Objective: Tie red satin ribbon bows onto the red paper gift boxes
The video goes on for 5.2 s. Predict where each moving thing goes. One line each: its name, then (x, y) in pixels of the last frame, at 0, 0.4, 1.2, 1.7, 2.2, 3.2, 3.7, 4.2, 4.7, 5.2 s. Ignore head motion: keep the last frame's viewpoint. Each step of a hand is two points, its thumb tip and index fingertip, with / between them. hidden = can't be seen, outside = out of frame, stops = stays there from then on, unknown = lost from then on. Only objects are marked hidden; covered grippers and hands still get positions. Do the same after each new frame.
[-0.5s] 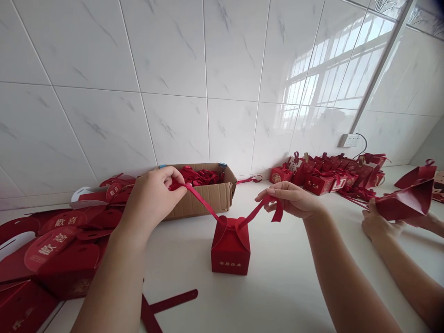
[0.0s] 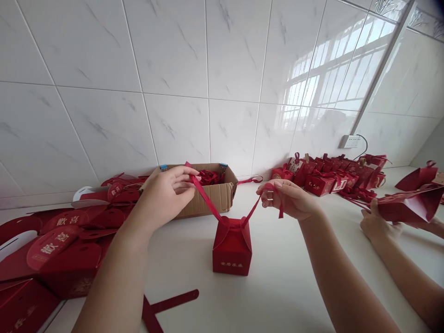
red satin ribbon: (234, 223) (220, 217) (211, 213) (212, 211) (206, 207) (220, 204) (218, 213) (241, 186) (238, 187) (227, 200)
small red paper gift box: (232, 250) (232, 249) (228, 253) (228, 254) (219, 260) (245, 261) (239, 265) (234, 273) stops
left hand: (199, 188)/(201, 177) (209, 175)/(205, 170) (202, 174)/(201, 177) (203, 170)/(198, 176) (203, 170)/(193, 174) (216, 175)/(202, 154) (219, 179)/(221, 177) (238, 191)/(222, 189) (234, 188)/(227, 184) (228, 185)/(225, 181)
right hand: (274, 183)/(265, 190) (272, 181)/(264, 174) (265, 181)/(264, 168) (272, 173)/(272, 164) (255, 171)/(252, 156) (271, 164)/(265, 150) (266, 168)/(262, 155) (242, 197)/(231, 184) (240, 187)/(228, 185) (249, 197)/(231, 201)

